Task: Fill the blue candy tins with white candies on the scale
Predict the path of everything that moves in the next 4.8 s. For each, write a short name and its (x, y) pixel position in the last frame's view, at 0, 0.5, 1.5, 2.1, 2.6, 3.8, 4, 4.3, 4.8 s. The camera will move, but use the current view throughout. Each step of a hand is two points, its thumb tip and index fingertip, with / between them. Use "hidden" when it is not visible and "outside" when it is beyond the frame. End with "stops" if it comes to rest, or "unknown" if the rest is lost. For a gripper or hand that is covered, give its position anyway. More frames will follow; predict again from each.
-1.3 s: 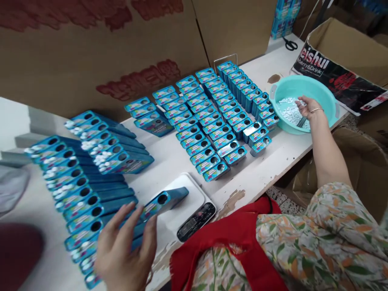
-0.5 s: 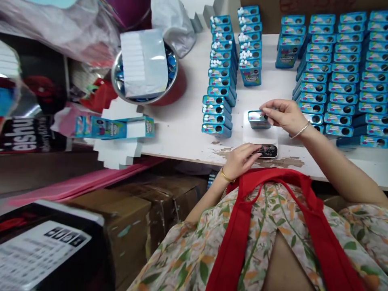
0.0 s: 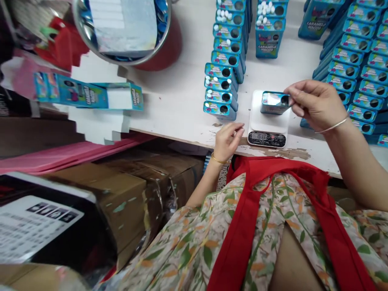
blue candy tin: (275, 103) (275, 103) (275, 103) (296, 81) (315, 32) (316, 27) stops
handful of white candies: (292, 100) (301, 101) hidden hidden (309, 151) (305, 157) (308, 149) (312, 102) hidden
left hand: (244, 131)/(245, 127) (233, 134)/(234, 131) (234, 134)/(235, 131) (295, 82)/(299, 67) (308, 30)/(313, 16) (254, 118)/(248, 117) (246, 130)/(243, 131) (244, 127)/(243, 129) (249, 126)/(249, 124)
right hand: (286, 90)/(288, 93) (294, 98)/(297, 96) (288, 92)/(281, 88) (302, 140)/(294, 142) (311, 144)/(303, 143) (297, 156)/(294, 153) (297, 148)/(297, 146) (293, 104)/(296, 106) (281, 105)/(280, 95)

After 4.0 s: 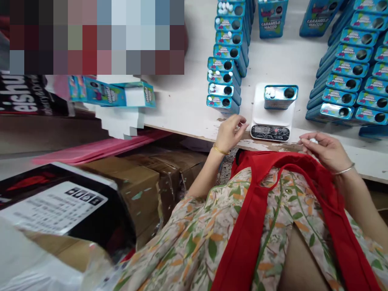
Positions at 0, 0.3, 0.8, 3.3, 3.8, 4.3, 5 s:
handful of white candies: (313, 141) (316, 88) hidden hidden hidden hidden hidden
handful of white candies: hidden hidden hidden hidden (349, 85) (304, 80) (314, 86)
left hand: (248, 123)/(246, 125) (247, 120)/(246, 123) (251, 118)/(252, 117) (252, 95)/(258, 78) (240, 124)/(242, 118) (244, 130)/(247, 128) (244, 129)/(247, 128)
right hand: (301, 140)/(301, 139) (295, 91)/(298, 94) (283, 94)/(282, 84) unknown

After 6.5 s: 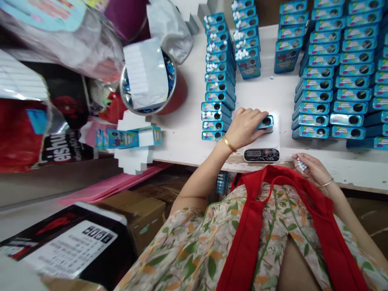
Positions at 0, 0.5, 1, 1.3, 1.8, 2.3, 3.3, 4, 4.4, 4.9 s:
blue candy tin: (264, 123) (292, 66) (288, 67) stops
blue candy tin: (249, 62) (249, 62) (253, 65) (260, 103) (258, 127) stops
handful of white candies: (301, 165) (301, 164) (302, 163) (299, 167) (299, 169) (300, 167) (276, 120) (279, 118) (274, 118) (271, 122)
left hand: (268, 128)/(269, 112) (293, 70)/(298, 55) (262, 62)/(253, 67) (258, 104)/(255, 107) (267, 96)/(269, 89) (273, 74)/(271, 76) (250, 136)/(251, 123) (261, 124)/(260, 123) (254, 117)/(257, 117) (244, 134)/(247, 127)
right hand: (297, 156)/(292, 158) (297, 155)/(292, 158) (297, 153)/(292, 158) (292, 156)/(290, 160) (293, 158)/(290, 162) (294, 158)/(293, 162) (263, 124)/(263, 126) (263, 122)/(269, 125) (262, 123)/(264, 124) (259, 128)/(261, 122)

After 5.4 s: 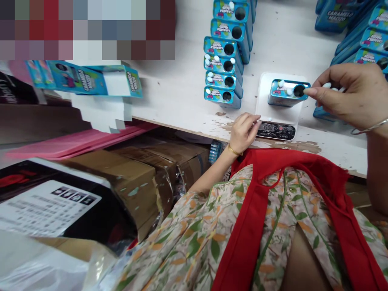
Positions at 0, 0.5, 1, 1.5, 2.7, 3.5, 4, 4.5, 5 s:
blue candy tin: (289, 92) (289, 92) (289, 92) (289, 92) (289, 92) (289, 92) (289, 92) (298, 87) (333, 28)
handful of white candies: (330, 87) (324, 112) (320, 131) (311, 145) (308, 149) (316, 149) (309, 151) (308, 152) (313, 149)
left hand: (261, 122)/(262, 118) (269, 114)/(269, 111) (271, 87)/(271, 73) (280, 109)/(277, 80) (308, 145)/(306, 144) (258, 91)/(259, 85) (268, 94)/(267, 88) (298, 91)/(305, 70) (342, 6)/outside
right hand: (307, 92)/(312, 94) (298, 92)/(301, 88) (315, 123)/(313, 120) (308, 141)/(305, 136) (307, 137)/(298, 134) (320, 139)/(312, 138) (310, 143)/(305, 145) (310, 139)/(302, 139) (314, 136)/(305, 138)

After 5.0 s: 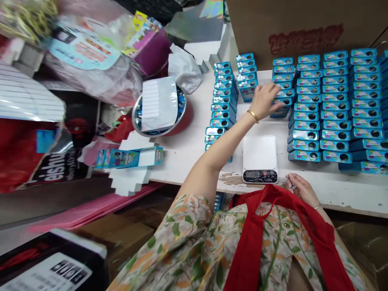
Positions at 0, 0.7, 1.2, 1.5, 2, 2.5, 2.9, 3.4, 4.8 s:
blue candy tin: (248, 90) (261, 143) (259, 151) stops
handful of white candies: (293, 187) (291, 186) hidden hidden hidden (265, 147) hidden hidden hidden
left hand: (280, 99)/(279, 91) (260, 140)/(259, 141) (291, 193)/(292, 187) (296, 193)/(297, 186) (286, 183)/(288, 181) (261, 147)/(266, 147) (251, 152)/(257, 144) (270, 172)/(267, 148) (226, 158)/(226, 150)
right hand: (289, 175)/(286, 177) (290, 179)/(287, 178) (296, 176)/(287, 181) (295, 178)/(289, 181) (291, 173)/(279, 176) (294, 135)/(267, 143) (305, 140)/(280, 144) (285, 151)/(275, 146) unknown

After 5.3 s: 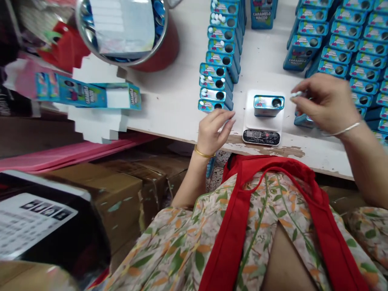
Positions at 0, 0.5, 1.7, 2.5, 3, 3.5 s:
pinch of white candies: (296, 95) (279, 97) hidden hidden hidden hidden
left hand: (233, 121)/(236, 115) (231, 128)/(235, 124) (261, 121)/(257, 94) (271, 113)/(273, 105) (269, 111)/(273, 107) (268, 110)/(273, 107)
right hand: (295, 100)/(294, 96) (278, 102)/(273, 102) unknown

